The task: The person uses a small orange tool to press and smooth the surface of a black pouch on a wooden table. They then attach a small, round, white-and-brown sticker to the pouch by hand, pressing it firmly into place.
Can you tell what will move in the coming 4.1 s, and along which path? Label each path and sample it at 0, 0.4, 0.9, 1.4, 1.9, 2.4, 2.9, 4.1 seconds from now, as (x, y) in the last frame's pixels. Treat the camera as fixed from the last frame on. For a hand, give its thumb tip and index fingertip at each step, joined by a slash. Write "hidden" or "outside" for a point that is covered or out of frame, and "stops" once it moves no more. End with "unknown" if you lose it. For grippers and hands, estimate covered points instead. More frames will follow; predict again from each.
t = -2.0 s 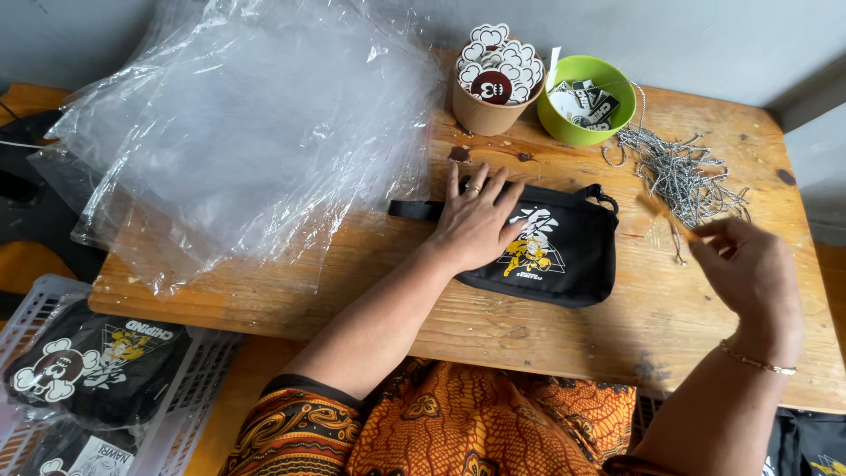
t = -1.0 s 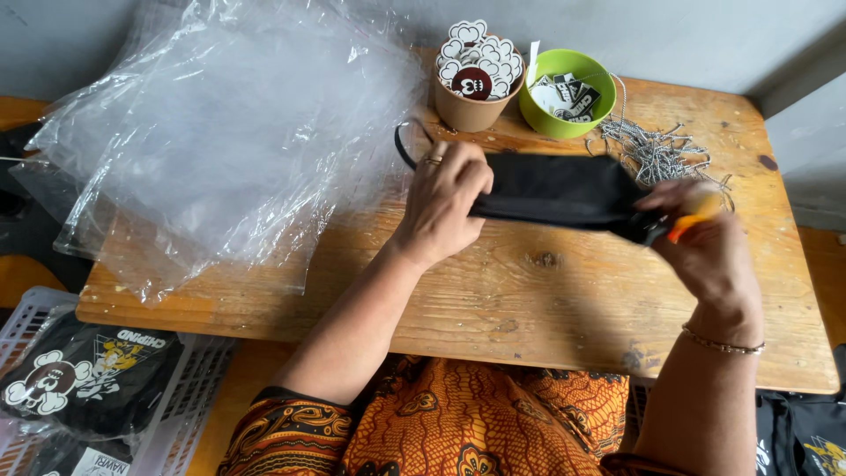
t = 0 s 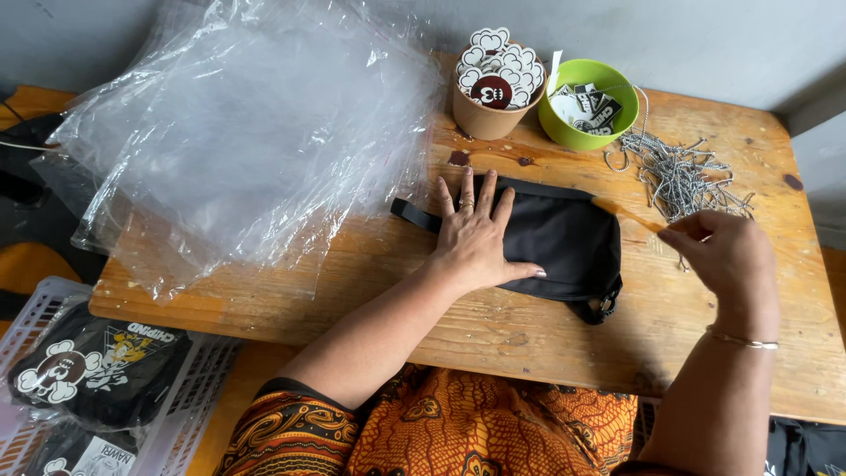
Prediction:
orange toothbrush: (645, 225) (601, 218) (539, 207) (573, 206) (656, 215) (599, 227) (633, 288) (643, 240)
left hand: (544, 271)/(510, 186) (538, 274)/(488, 168) (532, 271)/(486, 169) (532, 274)/(482, 167) (531, 274)/(497, 178) (535, 220)/(499, 177) (529, 219)/(502, 177) (543, 281)/(543, 231)
right hand: (662, 234)/(675, 240) (621, 227)/(620, 224) (548, 215)/(547, 203) (590, 215)/(591, 207) (666, 222)/(673, 222) (619, 237)/(620, 231) (662, 293)/(660, 291) (662, 251)/(664, 246)

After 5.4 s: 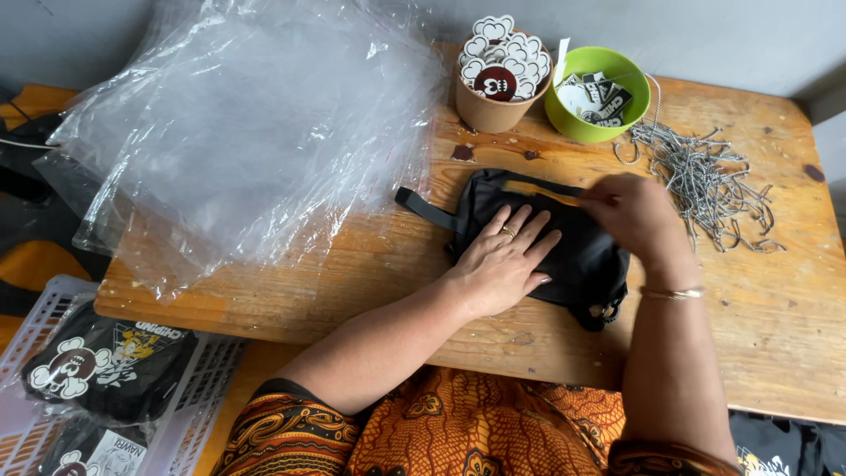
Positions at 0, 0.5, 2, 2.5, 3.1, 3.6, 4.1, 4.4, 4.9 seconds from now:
orange toothbrush: (566, 200) (585, 204) (619, 247) (621, 221) (645, 216) (639, 261) (658, 215) (597, 210) (641, 191)
left hand: (548, 279)/(557, 233) (558, 266)/(513, 189) (556, 267)/(520, 183) (553, 270)/(520, 182) (552, 225)/(510, 176) (540, 209)/(506, 172) (540, 236)/(508, 177) (550, 248)/(505, 170) (551, 244)/(513, 178)
right hand: (581, 205)/(583, 195) (592, 213)/(593, 209) (621, 250)/(619, 252) (615, 223)/(619, 221) (639, 221)/(639, 217) (644, 260)/(642, 260) (656, 222)/(657, 223) (591, 214)/(588, 207) (632, 203)/(638, 201)

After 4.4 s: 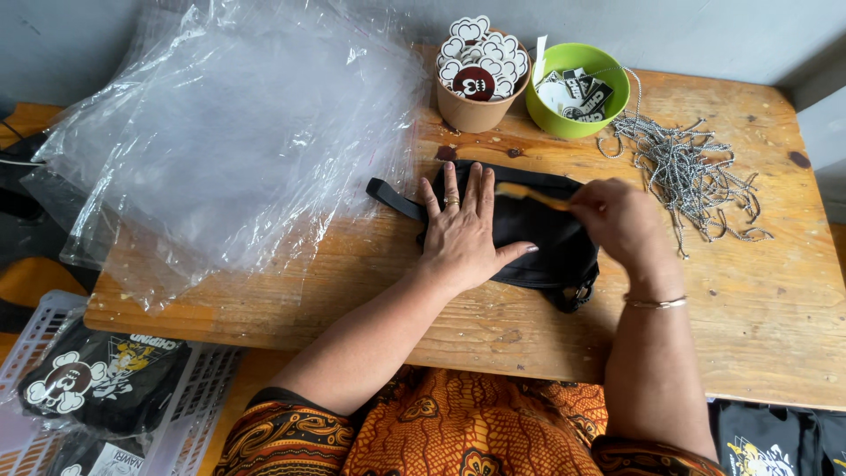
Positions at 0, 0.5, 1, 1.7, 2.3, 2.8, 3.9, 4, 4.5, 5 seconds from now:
black zip pouch with printed graphic and wrist strap: (516, 226) (516, 226) (514, 223) (515, 197) (521, 198) (521, 204) (515, 198) (514, 197) (514, 196) (522, 216)
orange toothbrush: (558, 205) (605, 186) (641, 209) stops
left hand: (535, 245)/(488, 169) (535, 241)/(496, 177) (529, 279)/(521, 248) (514, 244)/(507, 220) (519, 212)/(518, 207) (519, 223)/(520, 217) (515, 198)/(499, 179) (521, 209)/(502, 186) (510, 205)/(503, 179) (517, 252)/(509, 185)
right hand: (576, 210)/(573, 203) (617, 197)/(623, 196) (615, 191)/(629, 201) (565, 254)/(572, 233) (536, 226)/(543, 212) (552, 218)/(549, 215) (457, 257)/(480, 229) (464, 266)/(483, 247) (471, 293)/(485, 265) (480, 222)/(499, 176)

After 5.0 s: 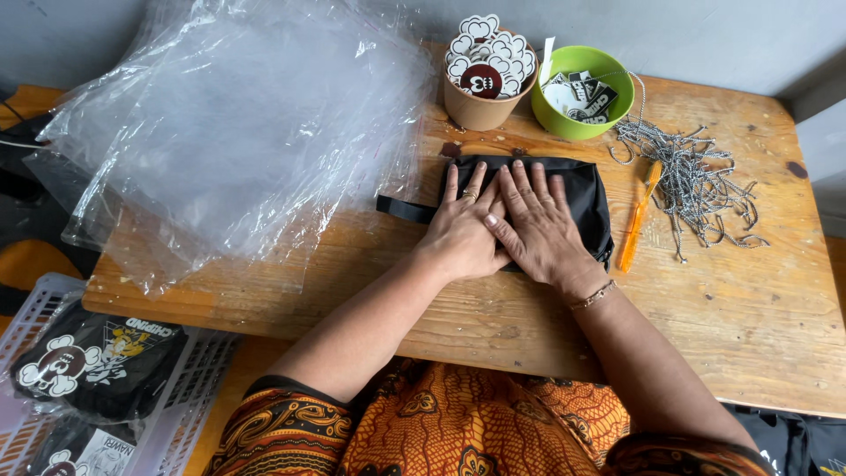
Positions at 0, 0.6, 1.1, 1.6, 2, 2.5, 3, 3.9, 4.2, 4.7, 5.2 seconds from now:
left hand: (519, 250)/(514, 184) (532, 234)/(511, 190) (572, 218)/(536, 181) (551, 208)/(503, 163) (536, 205)/(506, 159) (525, 213)/(517, 163) (523, 234)/(507, 174) (520, 235)/(493, 169) (535, 240)/(496, 170) (540, 237)/(502, 169) (522, 221)/(503, 170)
right hand: (484, 219)/(505, 174) (522, 215)/(556, 171) (533, 227)/(555, 180) (525, 219)/(560, 179) (538, 219)/(563, 181) (521, 214)/(534, 177) (519, 218)/(538, 179) (498, 227)/(512, 188) (531, 209)/(562, 172) (548, 217)/(569, 178) (523, 222)/(546, 183)

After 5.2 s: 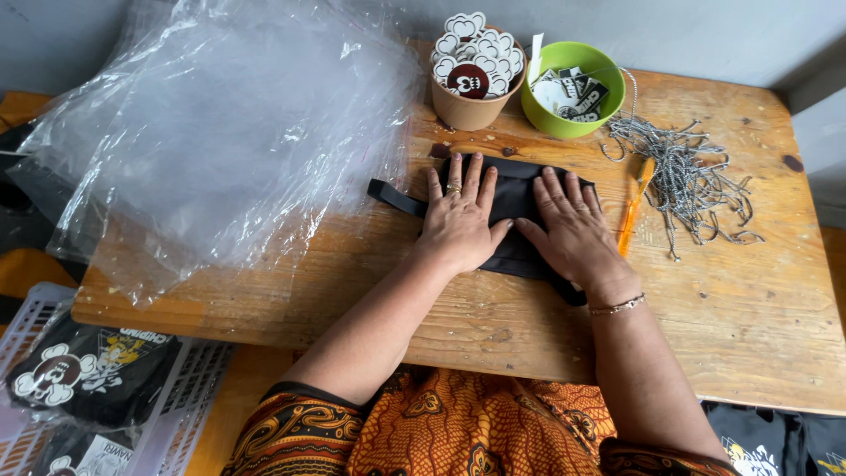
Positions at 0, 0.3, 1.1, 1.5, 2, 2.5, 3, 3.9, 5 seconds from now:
left hand: (512, 222)/(492, 170) (508, 223)/(491, 169) (494, 208)/(473, 164) (560, 219)/(524, 178) (481, 209)/(448, 170) (527, 202)/(494, 164) (541, 202)/(510, 168) (549, 219)/(517, 175) (546, 218)/(520, 179)
right hand: (514, 223)/(537, 182) (473, 240)/(490, 197) (507, 226)/(520, 182) (525, 234)/(521, 184) (504, 228)/(520, 181) (507, 225)/(524, 182) (512, 228)/(522, 183) (547, 205)/(581, 165) (511, 284)/(523, 214)

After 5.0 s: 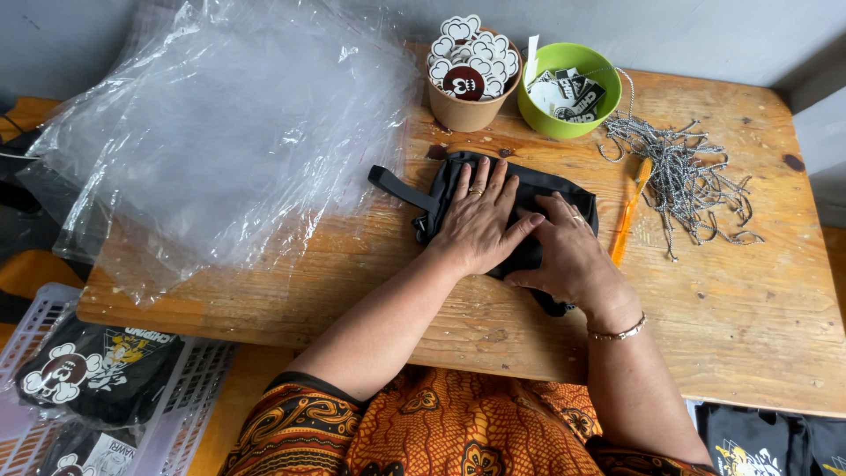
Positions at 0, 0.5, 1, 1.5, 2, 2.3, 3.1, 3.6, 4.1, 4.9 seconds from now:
black zip pouch with printed graphic and wrist strap: (513, 218) (512, 216) (527, 205) (553, 249) (511, 247) (504, 242) (510, 234) (516, 240) (519, 243) (514, 247)
left hand: (540, 219)/(516, 180) (534, 215)/(514, 196) (492, 230)/(496, 149) (470, 206)/(489, 166) (475, 184)/(466, 182) (467, 180)/(462, 164) (545, 221)/(533, 178) (537, 213)/(539, 188) (540, 218)/(539, 190) (534, 220)/(521, 174)
right hand: (507, 284)/(519, 215) (511, 276)/(516, 247) (579, 187)/(573, 170) (585, 184)/(570, 194) (526, 199)/(536, 187) (546, 187)/(549, 180) (554, 169)/(543, 157) (567, 167)/(556, 167) (558, 178)/(553, 190) (554, 187)/(560, 184)

